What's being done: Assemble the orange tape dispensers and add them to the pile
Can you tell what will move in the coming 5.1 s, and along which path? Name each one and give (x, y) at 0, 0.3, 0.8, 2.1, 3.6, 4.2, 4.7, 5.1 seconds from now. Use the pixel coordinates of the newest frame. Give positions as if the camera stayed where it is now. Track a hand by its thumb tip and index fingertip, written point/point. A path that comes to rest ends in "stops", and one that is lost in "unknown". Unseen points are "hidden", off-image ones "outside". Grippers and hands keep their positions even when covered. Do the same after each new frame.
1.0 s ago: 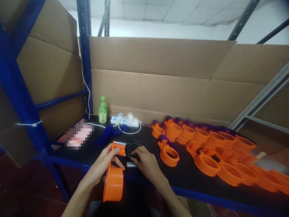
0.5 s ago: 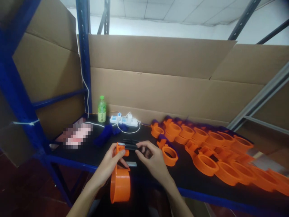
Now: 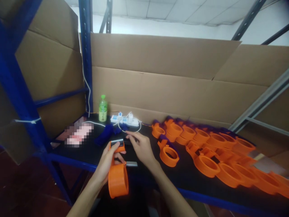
orange tape dispenser body: (118, 175) (118, 175) (118, 170) (119, 167) (130, 168) (130, 170) (134, 181) (137, 187)
small blue end cap: hidden hidden (126, 130) (114, 140) (118, 146) (118, 149) (126, 173) (132, 161)
long blue plastic cover: hidden hidden hidden hidden (129, 148) (131, 154) (142, 176) (145, 173)
left hand: (120, 142)/(121, 143) (119, 142)/(121, 144) (114, 139)/(118, 141) (115, 140)/(117, 141) (120, 145)/(119, 136) (125, 150)/(121, 138) (139, 180)/(137, 149) (139, 164)/(133, 145)
right hand: (129, 137)/(124, 132) (119, 131)/(117, 128) (126, 128)/(124, 127) (119, 138)/(116, 138) (134, 152)/(132, 145) (133, 157)/(133, 150) (141, 158)/(141, 160) (146, 167)/(143, 155)

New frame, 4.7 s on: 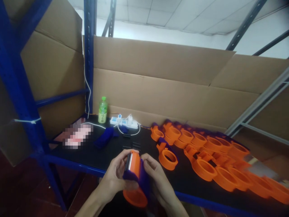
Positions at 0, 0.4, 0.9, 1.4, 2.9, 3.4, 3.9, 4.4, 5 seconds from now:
orange tape dispenser body: (135, 184) (138, 190) (174, 155) (187, 162) (187, 164) stops
orange tape dispenser body: (203, 167) (203, 167) (203, 167) (203, 167) (122, 178) (121, 184) (119, 193) (122, 202) (117, 194)
small blue end cap: (130, 176) (133, 164) (158, 133) (179, 151) stops
long blue plastic cover: (144, 179) (145, 176) (170, 137) (185, 152) stops
silver metal blade: hidden hidden hidden hidden (132, 167) (132, 165) (144, 167) (146, 175) (129, 154)
left hand: (142, 183)/(138, 151) (140, 167)/(134, 148) (128, 153)/(123, 142) (130, 153)/(132, 150) (120, 145)/(126, 148) (127, 151)/(129, 151) (133, 159)/(136, 161) (142, 172)/(142, 172) (131, 157)/(132, 157)
right hand: (142, 160)/(141, 163) (147, 169)/(143, 157) (173, 165)/(185, 147) (182, 161)/(191, 155) (137, 169)/(133, 167) (138, 166)/(138, 168) (148, 166)/(148, 171) (150, 175)/(151, 179) (131, 146)/(130, 150)

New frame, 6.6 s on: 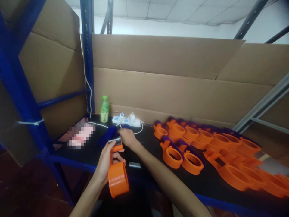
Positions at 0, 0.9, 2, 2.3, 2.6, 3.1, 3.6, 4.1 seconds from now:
orange tape dispenser body: (117, 174) (123, 182) (132, 170) (123, 170) (122, 169) (124, 175) (119, 157) (133, 172)
small blue end cap: hidden (126, 148) (126, 142) (119, 141) (117, 141) (119, 144) (105, 139) (121, 146)
long blue plastic cover: hidden hidden hidden hidden hidden (111, 131) (116, 133) (135, 153)
left hand: (117, 141)/(121, 147) (120, 144)/(126, 149) (123, 143)/(127, 143) (121, 141)/(126, 143) (119, 141)/(123, 141) (119, 143)/(126, 144) (108, 139)/(109, 135) (124, 147)/(122, 139)
right hand: (117, 135)/(118, 132) (131, 153)/(128, 151) (130, 148)/(126, 147) (129, 124)/(128, 127) (125, 126)/(127, 125) (111, 131)/(115, 128) (122, 133)/(119, 129) (136, 156)/(135, 147)

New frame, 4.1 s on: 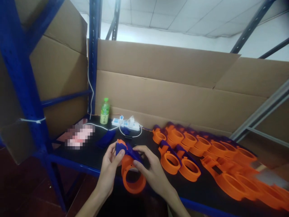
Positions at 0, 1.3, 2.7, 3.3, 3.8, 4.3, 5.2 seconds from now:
orange tape dispenser body: (132, 174) (141, 180) (213, 175) stops
orange tape dispenser body: (228, 184) (228, 184) (231, 182) (139, 174) (122, 177) (117, 186) (120, 195)
small blue end cap: (120, 148) (126, 159) (200, 158) stops
long blue plastic cover: (134, 155) (143, 165) (211, 163) stops
silver metal blade: hidden hidden hidden hidden (131, 168) (138, 164) (147, 170)
left hand: (123, 149)/(121, 141) (135, 160)/(129, 149) (129, 154)/(133, 152) (132, 157)/(130, 143) (123, 148)/(125, 146) (126, 153)/(132, 158) (133, 161)/(136, 156)
right hand: (135, 159)/(134, 149) (138, 190)/(144, 158) (229, 185)/(229, 178) (158, 176)/(152, 168) (136, 171)/(133, 173) (142, 167)/(142, 169) (151, 169)/(152, 175)

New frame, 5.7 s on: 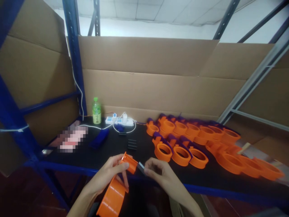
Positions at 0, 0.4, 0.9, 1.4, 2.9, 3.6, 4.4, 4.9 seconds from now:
orange tape dispenser body: (114, 193) (118, 198) (124, 199) (122, 194) (121, 184) (115, 174) (121, 179) (122, 185)
silver metal blade: (141, 167) (138, 166) (135, 164) (135, 160) (120, 149) (112, 143) (114, 145) (117, 147)
black plastic roller: hidden (132, 148) (132, 148) (132, 148) (121, 152) (115, 145) (117, 147) (117, 150)
small blue end cap: hidden hidden hidden hidden hidden (118, 126) (123, 150) (123, 151)
left hand: (131, 164)/(134, 160) (137, 171)/(137, 170) (139, 174)/(139, 173) (135, 169)/(139, 165) (124, 150)/(125, 150) (113, 142)/(116, 145) (117, 146)/(119, 147) (119, 149)/(121, 150)
right hand: (143, 167)/(147, 172) (140, 167)/(145, 171) (136, 164)/(139, 168) (137, 154)/(135, 145) (130, 155)/(124, 145) (116, 122)/(118, 117) (128, 153)/(124, 149) (129, 157)/(125, 154)

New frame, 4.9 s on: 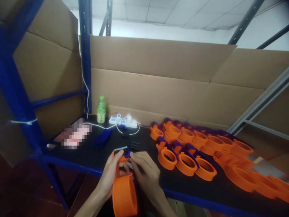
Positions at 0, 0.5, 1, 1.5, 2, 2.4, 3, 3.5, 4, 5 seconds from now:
orange tape dispenser body: (124, 189) (128, 187) (118, 173) (116, 172) (123, 172) (126, 175) (130, 183) (134, 191) (129, 174) (236, 173)
small blue end cap: (127, 153) (128, 149) (115, 144) (111, 143) (112, 144) (116, 148) (126, 160) (130, 176) (116, 154) hidden
long blue plastic cover: hidden hidden hidden (108, 131) (128, 152) (132, 157) (140, 171) (144, 185) (133, 160) hidden
left hand: (123, 151)/(124, 152) (124, 149)/(127, 148) (117, 143)/(121, 144) (112, 140)/(118, 139) (112, 143)/(115, 137) (117, 146)/(119, 140) (134, 164)/(126, 141) (136, 179)/(131, 152) (123, 154)/(113, 141) (117, 147)/(118, 141)
right hand: (133, 160)/(129, 157) (132, 156)/(129, 155) (121, 133)/(121, 135) (112, 130)/(114, 124) (125, 149)/(121, 140) (129, 158)/(126, 149) (138, 160)/(138, 155) (144, 168)/(139, 162) (132, 190)/(138, 156) (227, 170)/(243, 167)

